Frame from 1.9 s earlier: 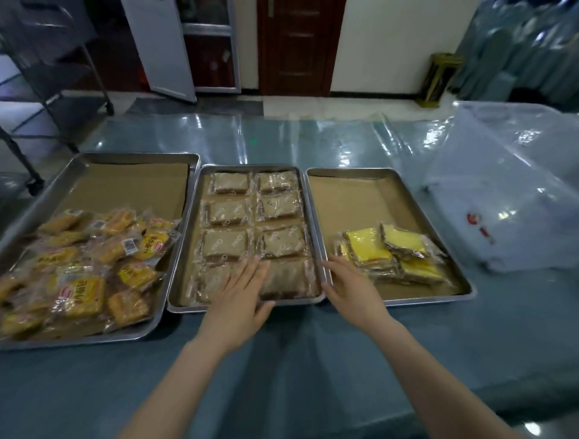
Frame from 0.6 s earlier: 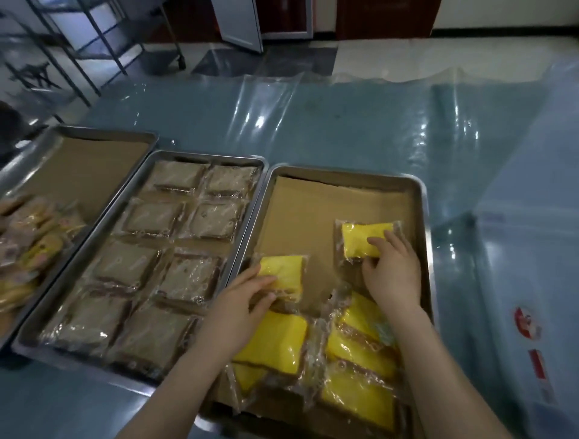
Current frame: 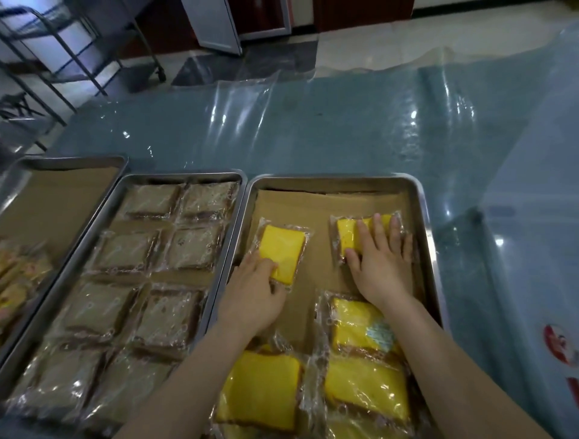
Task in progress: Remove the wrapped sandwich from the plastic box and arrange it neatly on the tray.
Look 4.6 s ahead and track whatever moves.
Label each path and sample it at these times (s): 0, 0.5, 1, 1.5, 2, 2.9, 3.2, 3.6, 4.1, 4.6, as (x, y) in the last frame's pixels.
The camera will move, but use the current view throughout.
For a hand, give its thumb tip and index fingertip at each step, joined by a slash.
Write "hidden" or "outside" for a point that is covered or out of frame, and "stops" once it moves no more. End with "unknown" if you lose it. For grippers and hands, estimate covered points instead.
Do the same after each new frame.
wrapped yellow sandwich: (280, 253) (296, 241) (286, 218) stops
wrapped yellow sandwich: (365, 234) (366, 235) (365, 214) stops
wrapped yellow sandwich: (260, 390) (260, 390) (260, 390) (260, 390) (260, 403) (272, 301) (275, 296) (273, 264) (280, 254) (279, 258)
wrapped yellow sandwich: (362, 327) (362, 327) (362, 327) (362, 327) (367, 322) (354, 272) (360, 270) (360, 272) (367, 273) (366, 277)
wrapped yellow sandwich: (366, 386) (366, 386) (366, 386) (366, 386) (366, 386) (366, 386) (366, 386) (366, 386) (366, 386) (361, 359)
left hand: (281, 281)/(280, 268) (289, 263)/(297, 232) (315, 254)/(298, 216) (278, 290)/(282, 273) (257, 396)/(255, 357) (260, 281)/(266, 269) (290, 308)/(293, 282) (298, 283)/(297, 256) (301, 275)/(301, 247) (254, 384)/(248, 345)
right hand: (350, 244)/(362, 215) (354, 255)/(355, 245) (333, 258)/(339, 222) (346, 291)/(346, 270) (350, 352)/(372, 299) (343, 292)/(339, 256) (341, 306)/(347, 267) (341, 300)/(346, 266) (344, 298)/(351, 273) (366, 356)/(365, 334)

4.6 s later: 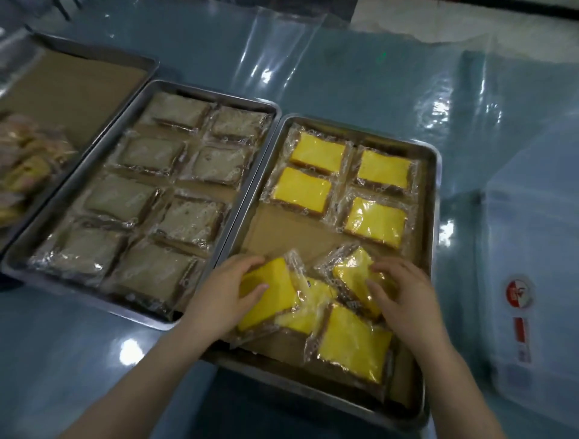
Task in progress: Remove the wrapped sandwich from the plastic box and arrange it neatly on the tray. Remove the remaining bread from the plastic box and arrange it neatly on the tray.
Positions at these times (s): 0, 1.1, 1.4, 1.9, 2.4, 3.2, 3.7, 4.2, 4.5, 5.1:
wrapped yellow sandwich: (266, 292) (282, 235) stops
wrapped yellow sandwich: (307, 306) (307, 306) (304, 305) (267, 317) (262, 321) stops
left hand: (268, 283)/(267, 253) (275, 273)/(275, 239) (302, 333)/(310, 290) (268, 329)/(266, 307) (305, 311)/(297, 262) (303, 309)/(298, 265) (299, 307)/(297, 265) (296, 301)/(285, 257) (257, 287)/(245, 240) outside
right hand: (365, 280)/(368, 264) (358, 294)/(372, 266) (339, 343)/(348, 303) (345, 343)/(355, 302) (333, 310)/(346, 281) (327, 299)/(341, 261) (324, 289)/(346, 246) (338, 251)/(360, 223) (281, 255)/(308, 215) outside

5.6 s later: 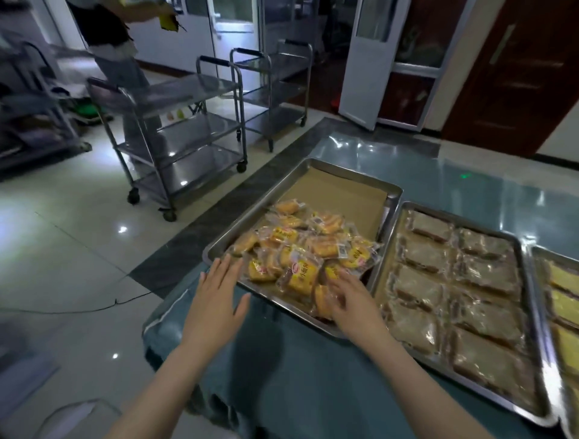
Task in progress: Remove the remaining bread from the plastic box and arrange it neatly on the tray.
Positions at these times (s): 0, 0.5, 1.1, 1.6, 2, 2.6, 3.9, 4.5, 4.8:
small bread in yellow-label wrapper: (287, 207) (287, 207) (288, 203) (317, 182) (320, 182) (316, 185) (315, 179) stops
small bread in yellow-label wrapper: (327, 223) (327, 223) (321, 219) (342, 197) (345, 196) (350, 193) (346, 197) (345, 188) (343, 185)
left hand: (248, 289)/(239, 253) (249, 237)/(249, 214) (289, 213)/(293, 193) (308, 189)/(319, 174) (312, 166)/(312, 161) (321, 185)/(326, 175) (315, 177)/(318, 174) (324, 191)/(328, 171) (324, 189)/(326, 171)
right hand: (325, 295)/(328, 279) (315, 237)/(319, 231) (320, 219)/(324, 212) (330, 196)/(337, 188) (328, 197)/(338, 186) (342, 202)/(340, 195) (348, 191)/(367, 177) (332, 187)/(336, 175) (328, 183)/(334, 175)

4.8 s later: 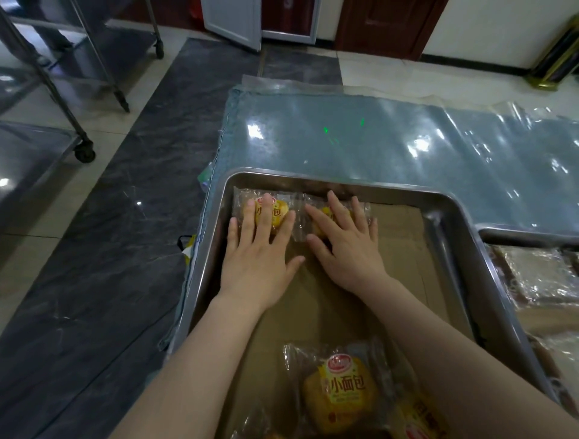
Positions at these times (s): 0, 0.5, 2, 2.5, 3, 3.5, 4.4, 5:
small bread in yellow-label wrapper: (338, 392) (338, 392) (407, 226) stops
small bread in yellow-label wrapper: outside outside outside outside (266, 425) (265, 354) (294, 321) (340, 276)
small bread in yellow-label wrapper: (418, 419) (418, 419) (418, 419) (418, 419) (418, 406) (411, 346) (422, 300) (421, 277)
left hand: (302, 250)/(290, 202) (308, 255)/(300, 203) (310, 260)/(304, 219) (298, 327)/(313, 285) outside/(286, 425) (260, 418)/(252, 362) (326, 390)/(327, 330) (374, 334)/(357, 279)
right hand: (308, 233)/(308, 201) (346, 318)/(334, 278) (349, 248)/(358, 209) (398, 310)/(398, 279) (440, 362)/(437, 346) (462, 364)/(448, 335) (422, 329)/(408, 306) (399, 319)/(398, 278)

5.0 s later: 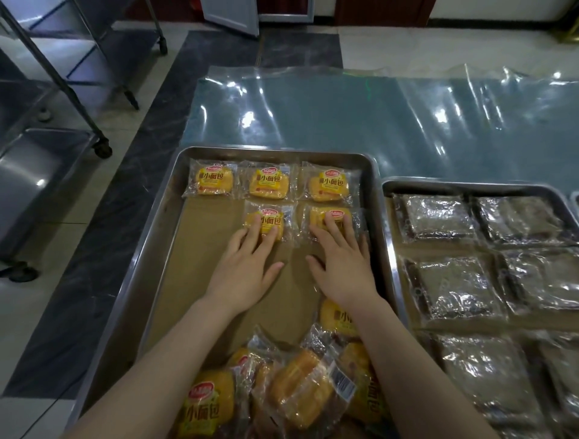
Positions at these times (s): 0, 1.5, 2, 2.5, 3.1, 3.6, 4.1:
small bread in yellow-label wrapper: (339, 317) (306, 297) (337, 273) stops
small bread in yellow-label wrapper: (303, 389) (196, 313) (228, 272) (183, 287) (243, 281) (249, 274) (257, 264)
small bread in yellow-label wrapper: (245, 364) (158, 354) (215, 313) (180, 344) stops
left hand: (281, 260)/(273, 222) (151, 309)/(156, 302) (182, 268)/(190, 278) (139, 275)/(146, 277) (251, 325)/(254, 320) (279, 320)/(276, 275) (251, 317)/(263, 282)
right hand: (308, 252)/(310, 221) (309, 312)/(291, 270) (313, 299)/(316, 262) (317, 300)/(317, 266) (319, 300)/(315, 266) (332, 303)/(333, 278) (333, 304)/(332, 283)

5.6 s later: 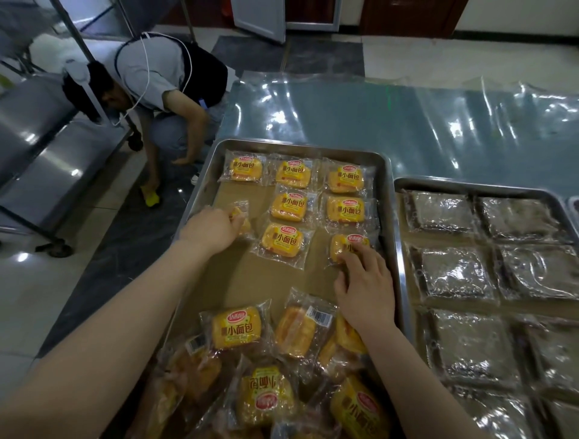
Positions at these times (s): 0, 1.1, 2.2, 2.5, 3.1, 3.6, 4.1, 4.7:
small bread in yellow-label wrapper: (233, 221) (233, 198) stops
small bread in yellow-label wrapper: (236, 328) (236, 328) (237, 330) (231, 334) (229, 245) (226, 233) stops
small wrapped bread with barcode: (296, 330) (296, 330) (296, 330) (297, 346) (297, 333) (298, 330) stops
small bread in yellow-label wrapper: (351, 335) (351, 335) (351, 335) (351, 335) (351, 335) (351, 335) (355, 382) (379, 400)
left hand: (241, 216)/(231, 215) (262, 218)/(248, 190) (260, 288)/(263, 250) (223, 366)/(244, 323) (213, 275)/(240, 235) (249, 270)/(241, 231) (221, 331)/(228, 296) (207, 390)/(213, 349)
right hand: (343, 276)/(344, 260) (343, 274)/(342, 258) (344, 274)/(341, 260) (353, 319)/(354, 339) (335, 386)/(327, 335) (331, 359)/(328, 329) (361, 356)/(356, 338) (383, 429)/(386, 415)

